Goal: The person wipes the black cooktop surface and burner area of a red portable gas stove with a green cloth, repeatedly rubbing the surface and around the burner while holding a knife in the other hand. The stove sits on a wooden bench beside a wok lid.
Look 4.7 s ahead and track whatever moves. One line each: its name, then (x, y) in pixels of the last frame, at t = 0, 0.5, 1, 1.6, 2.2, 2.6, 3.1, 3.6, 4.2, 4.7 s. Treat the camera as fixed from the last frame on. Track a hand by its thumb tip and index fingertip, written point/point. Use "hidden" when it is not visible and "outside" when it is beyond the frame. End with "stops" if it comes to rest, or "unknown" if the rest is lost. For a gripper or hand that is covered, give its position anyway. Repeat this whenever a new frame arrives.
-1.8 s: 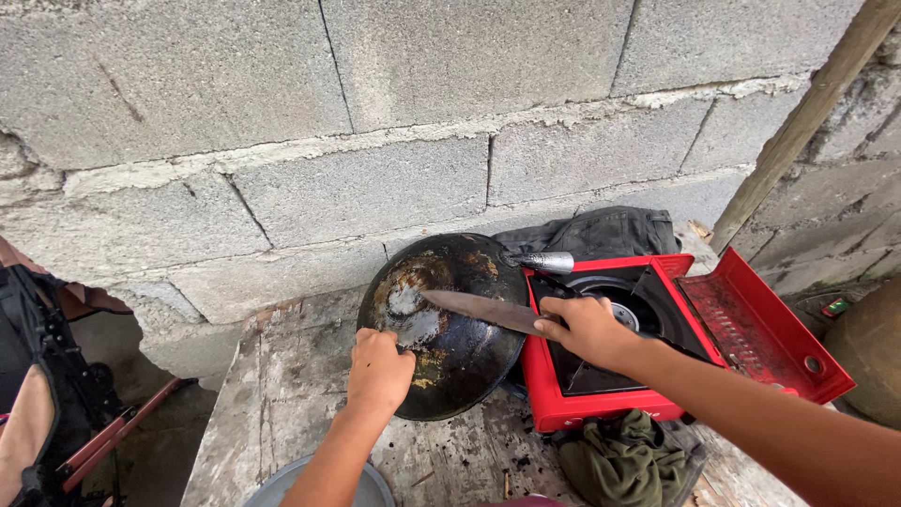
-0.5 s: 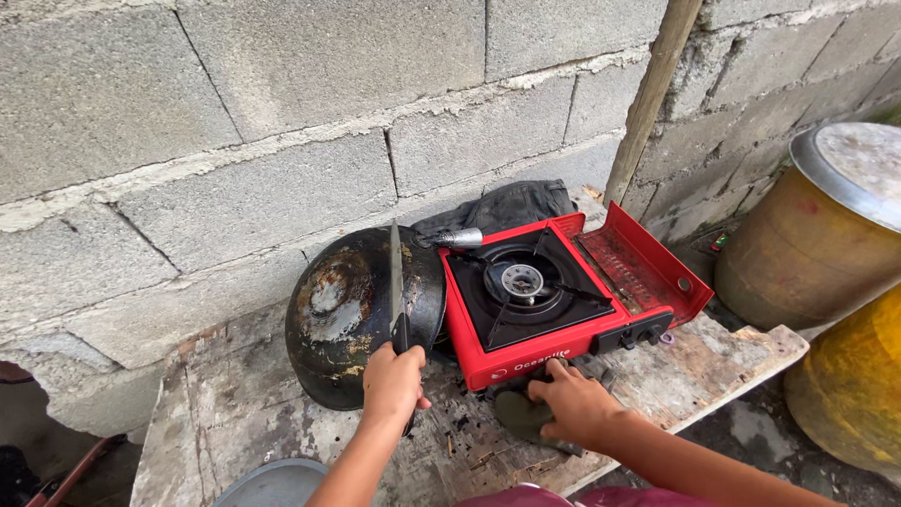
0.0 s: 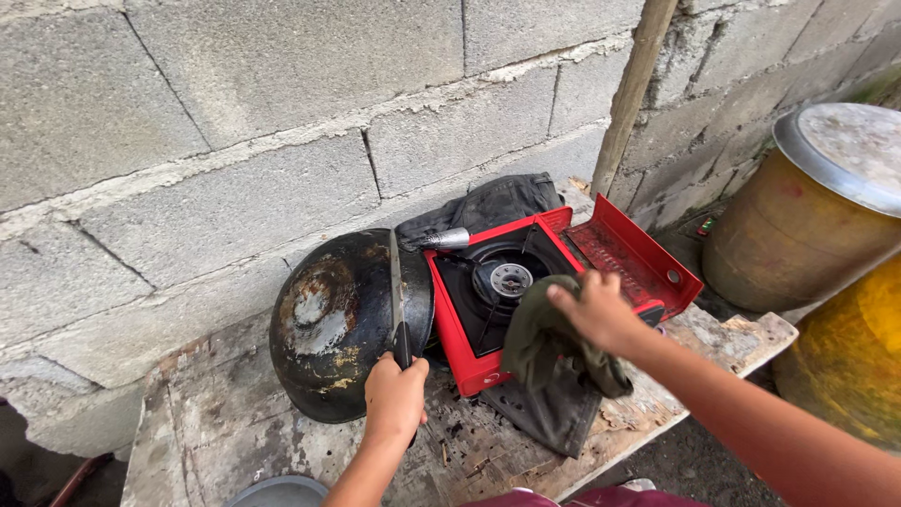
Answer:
black-handled knife: (398, 307) (402, 306) (410, 305) (490, 282) stops
green cloth: (552, 335) (513, 340) (510, 336) (527, 357) (509, 340) (561, 357) (565, 369) (574, 353) (564, 366) (558, 361)
left hand: (420, 358)/(415, 372) (422, 358)/(416, 369) (428, 367)/(420, 370) (477, 335)/(470, 329) stops
right hand: (550, 292)/(581, 274) (533, 369)/(522, 333) (503, 367)/(502, 322) (525, 364)/(508, 324) (516, 368)/(507, 332) (566, 346)/(544, 315) (564, 338)/(567, 311) (582, 338)/(555, 305) (560, 341)/(560, 313) (557, 345)/(557, 325)

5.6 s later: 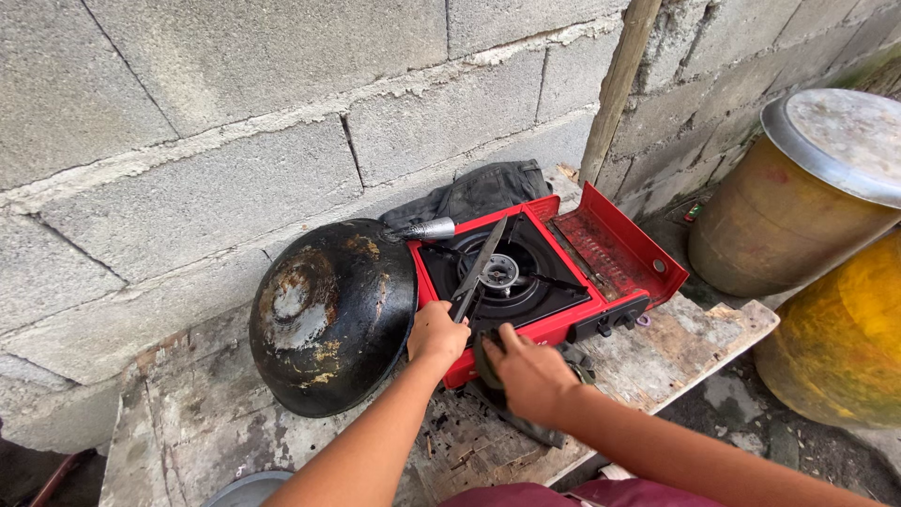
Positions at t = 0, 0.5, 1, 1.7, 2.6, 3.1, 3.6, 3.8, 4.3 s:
green cloth: (507, 373) (579, 338) (505, 346) (523, 348) (549, 336) (530, 344) (491, 348) (545, 340) (493, 355)
right hand: (523, 386)/(495, 337) (582, 299)/(581, 282) (532, 355)/(501, 331) (536, 337)/(513, 316) (566, 346)/(552, 303) (562, 343)/(526, 315) (520, 376)/(485, 335) (580, 340)/(540, 300) (509, 380)/(488, 332)

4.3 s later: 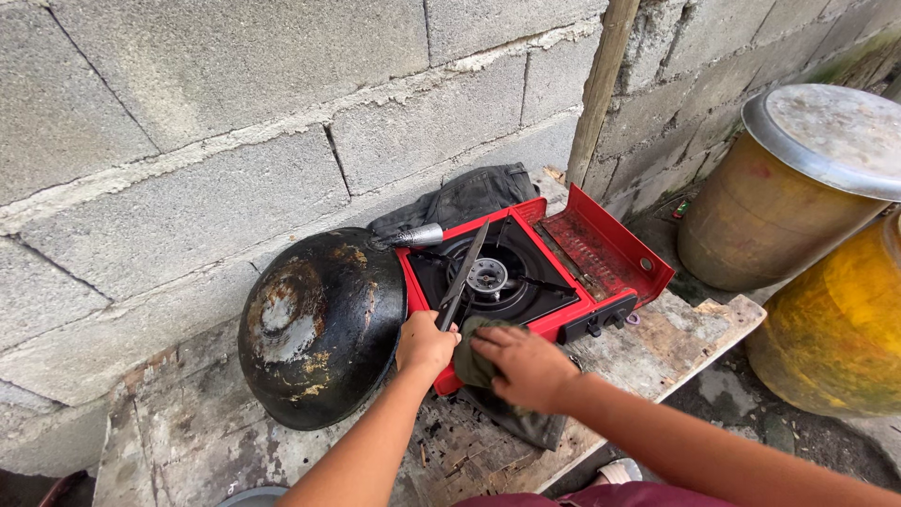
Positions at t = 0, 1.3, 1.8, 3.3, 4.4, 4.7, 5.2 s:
green cloth: (483, 358) (509, 349) (495, 352) (530, 351) (503, 358) (521, 346) (526, 349)
right hand: (499, 383)/(478, 335) (515, 364)/(513, 323) (475, 392)/(488, 339) (506, 324)/(527, 296) (499, 362)/(499, 318) (499, 354)/(523, 308) (523, 347)/(529, 304)

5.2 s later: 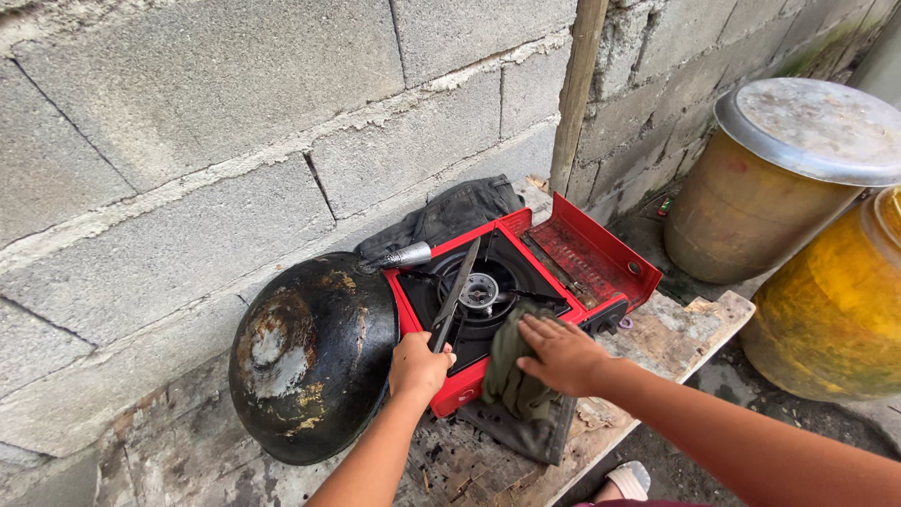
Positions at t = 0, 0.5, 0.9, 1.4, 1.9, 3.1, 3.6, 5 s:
green cloth: (520, 363) (490, 376) (523, 363) (522, 364) (485, 370) (525, 362) (527, 363) (507, 364)
right hand: (516, 362)/(520, 317) (481, 381)/(481, 342) (500, 371)/(520, 321) (519, 352)/(530, 309) (478, 394)/(479, 344) (512, 360)/(530, 311) (523, 352)/(533, 309) (521, 366)/(506, 329)

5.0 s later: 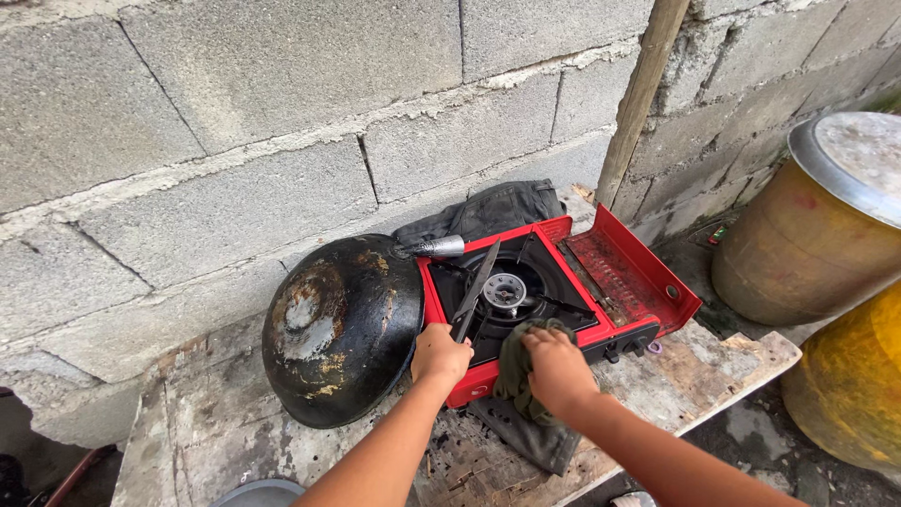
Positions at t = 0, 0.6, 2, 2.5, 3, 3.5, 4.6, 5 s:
black-handled knife: (474, 292) (475, 293) (473, 295) (480, 294) (505, 267) (512, 264) (485, 264) (492, 268)
green cloth: (524, 369) (548, 366) (493, 379) (578, 365) (591, 326) (585, 300) (558, 287) (569, 288)
left hand: (469, 345)/(453, 336) (469, 346)/(456, 336) (467, 345)/(459, 346) (473, 345)/(467, 342) (510, 312)/(500, 310) (508, 317)/(506, 311) (494, 308)/(487, 309) (500, 311)/(493, 314)
right hand: (537, 373)/(528, 334) (550, 329)/(547, 297) (518, 385)/(491, 365) (583, 335)/(577, 313) (583, 323)/(570, 307) (590, 299)/(568, 278) (549, 277)/(542, 242) (583, 291)/(563, 279)

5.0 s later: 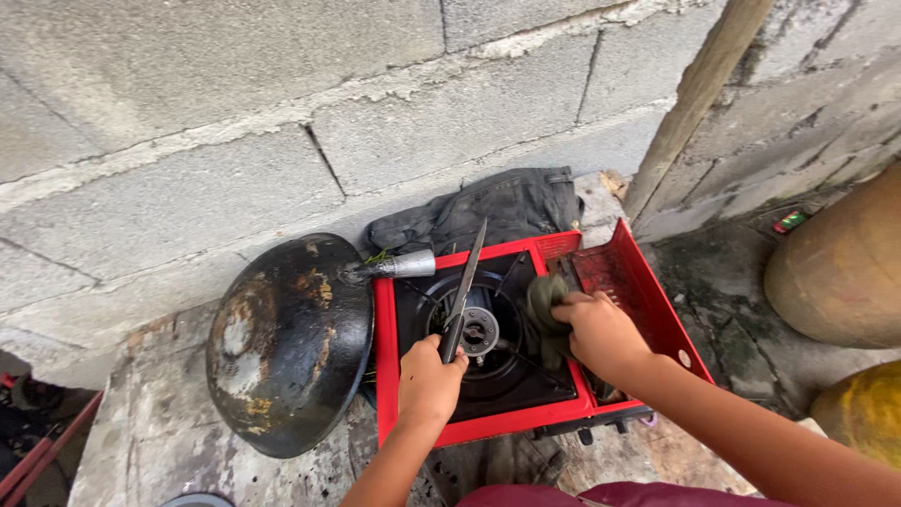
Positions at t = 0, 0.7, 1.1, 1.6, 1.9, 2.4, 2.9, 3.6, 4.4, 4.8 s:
black-handled knife: (462, 296) (493, 285) (512, 273) (550, 252) (558, 252) (551, 256) (518, 260) (494, 292) (489, 304) (493, 303)
green cloth: (560, 324) (666, 371) (614, 385) (610, 408) (653, 350) (678, 333) (580, 332) (585, 334) (577, 323) (579, 334)
red hinged stove compartment cover: (648, 296) (624, 284) (595, 297) (634, 308) stops
left hand: (463, 355)/(456, 354) (492, 347)/(485, 344) (513, 338)/(503, 335) (575, 312)/(541, 307) (577, 312)/(543, 301) (568, 315)/(538, 305) (540, 316)/(510, 312) (508, 350)/(487, 352) (500, 361)/(481, 367) (504, 357)/(482, 367)
right hand: (577, 332)/(556, 309) (655, 326)/(656, 323) (602, 354)/(606, 347) (608, 374)/(567, 361) (673, 314)/(604, 312) (694, 277)/(683, 285) (567, 352)/(566, 299) (578, 381)/(576, 331) (551, 318)/(550, 266) (553, 326)/(555, 270)

